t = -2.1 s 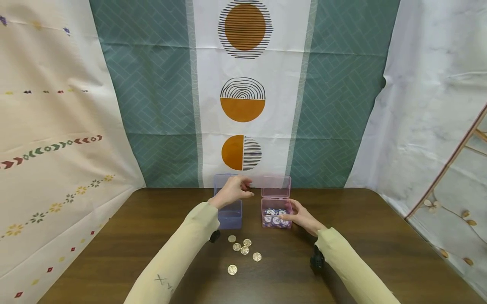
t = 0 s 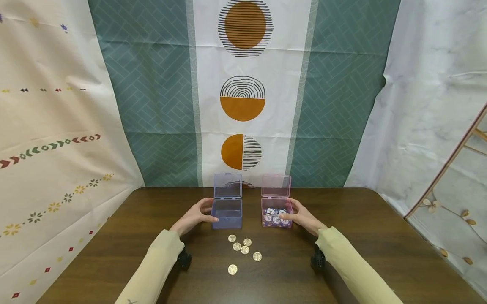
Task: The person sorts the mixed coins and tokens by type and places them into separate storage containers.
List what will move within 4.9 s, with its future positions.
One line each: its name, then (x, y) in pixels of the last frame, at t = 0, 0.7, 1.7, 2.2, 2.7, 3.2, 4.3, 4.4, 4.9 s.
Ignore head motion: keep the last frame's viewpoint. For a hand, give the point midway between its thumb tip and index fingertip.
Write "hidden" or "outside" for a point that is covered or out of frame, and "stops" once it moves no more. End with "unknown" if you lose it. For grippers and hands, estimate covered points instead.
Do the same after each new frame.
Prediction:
right hand: (282, 207) (281, 208) (288, 201) (291, 182) (268, 189) (249, 221) (244, 242) stops

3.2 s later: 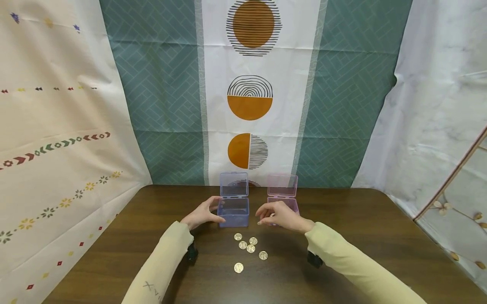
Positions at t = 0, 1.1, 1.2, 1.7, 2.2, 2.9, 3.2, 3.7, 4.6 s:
gold coin: (253, 241) (253, 241) (253, 241) (254, 240) (253, 237) (248, 216) (247, 205) (245, 200) (230, 221)
right hand: (256, 220) (250, 241) (250, 241) (251, 241) (251, 236) (248, 215) (247, 205) (244, 200) (242, 197)

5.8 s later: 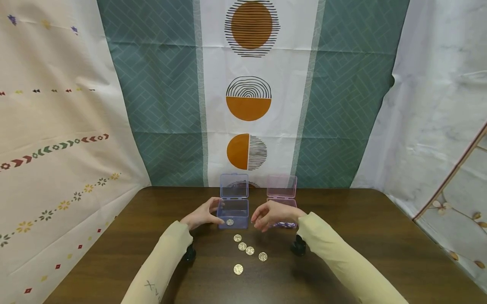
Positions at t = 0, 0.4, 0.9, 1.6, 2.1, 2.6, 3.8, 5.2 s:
gold coin: (263, 257) (263, 257) (263, 257) (262, 257) (262, 254) (258, 242) (251, 211) (222, 227)
right hand: (253, 225) (258, 237) (260, 246) (259, 255) (260, 254) (259, 241) (252, 209) (240, 200)

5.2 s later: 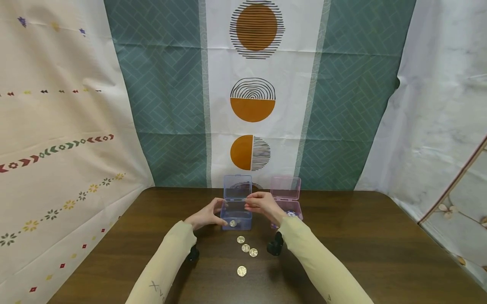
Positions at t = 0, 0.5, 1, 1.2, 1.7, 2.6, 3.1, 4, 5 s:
gold coin: (253, 253) (253, 253) (253, 253) (253, 253) (253, 253) (253, 253) (253, 253) (256, 245) (250, 225)
right hand: (245, 200) (245, 198) (245, 201) (246, 203) (246, 222) (252, 248) (252, 251) (254, 245) (250, 225)

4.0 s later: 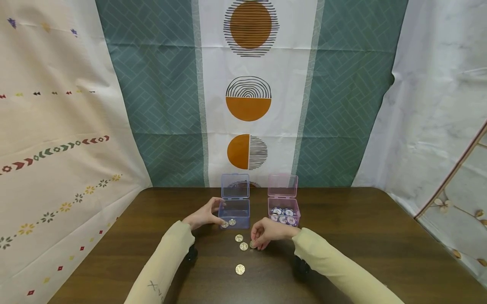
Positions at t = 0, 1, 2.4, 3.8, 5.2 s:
gold coin: (253, 245) (247, 225) (244, 203) (231, 219) (231, 219)
right hand: (251, 245) (246, 225) (243, 203) (245, 196) (244, 234)

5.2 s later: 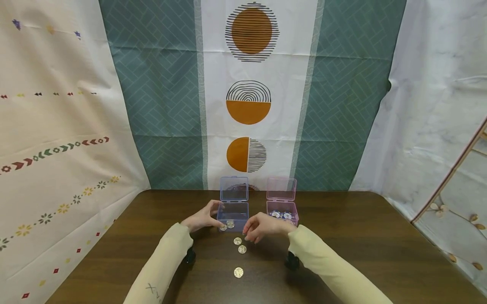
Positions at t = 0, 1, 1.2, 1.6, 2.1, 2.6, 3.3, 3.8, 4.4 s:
gold coin: (242, 249) (242, 249) (242, 249) (244, 246) (243, 237) (244, 219) (241, 204) (240, 200) hidden
right hand: (243, 237) (241, 249) (240, 250) (242, 248) (242, 237) (243, 220) (241, 206) (240, 201) (241, 201)

